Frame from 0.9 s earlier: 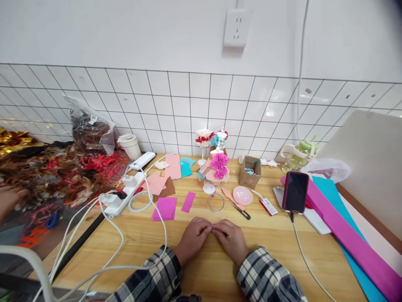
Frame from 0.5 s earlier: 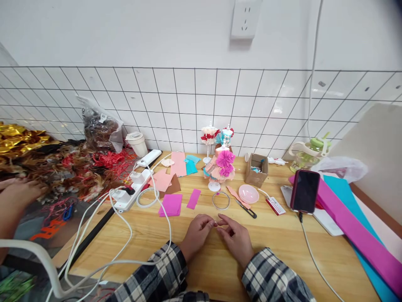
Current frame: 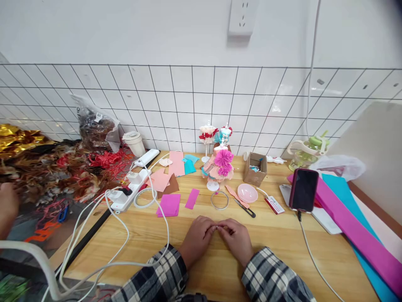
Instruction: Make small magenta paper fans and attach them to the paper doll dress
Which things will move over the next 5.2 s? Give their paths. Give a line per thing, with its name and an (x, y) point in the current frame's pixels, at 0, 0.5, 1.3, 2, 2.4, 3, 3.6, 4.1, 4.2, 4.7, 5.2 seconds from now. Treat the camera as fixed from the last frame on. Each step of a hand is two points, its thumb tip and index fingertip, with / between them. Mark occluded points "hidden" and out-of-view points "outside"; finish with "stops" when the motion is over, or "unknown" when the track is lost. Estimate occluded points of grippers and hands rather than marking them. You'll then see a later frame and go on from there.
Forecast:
small thin pin with bead: (217, 226) (218, 226) (218, 227) (219, 227) (219, 229) (229, 214) (232, 155) (230, 154) stops
left hand: (215, 227)/(218, 229) (217, 229)/(220, 229) (217, 232)/(217, 231) (219, 228)/(220, 229) (221, 230)/(222, 231) (221, 214)/(222, 200) (219, 213)/(221, 205) stops
right hand: (219, 227)/(216, 226) (220, 226)/(219, 227) (247, 195)/(246, 194) (222, 228)/(218, 228) (222, 230)/(220, 231) (230, 213)/(231, 215) (233, 157)/(234, 158) (231, 156)/(232, 158) stops

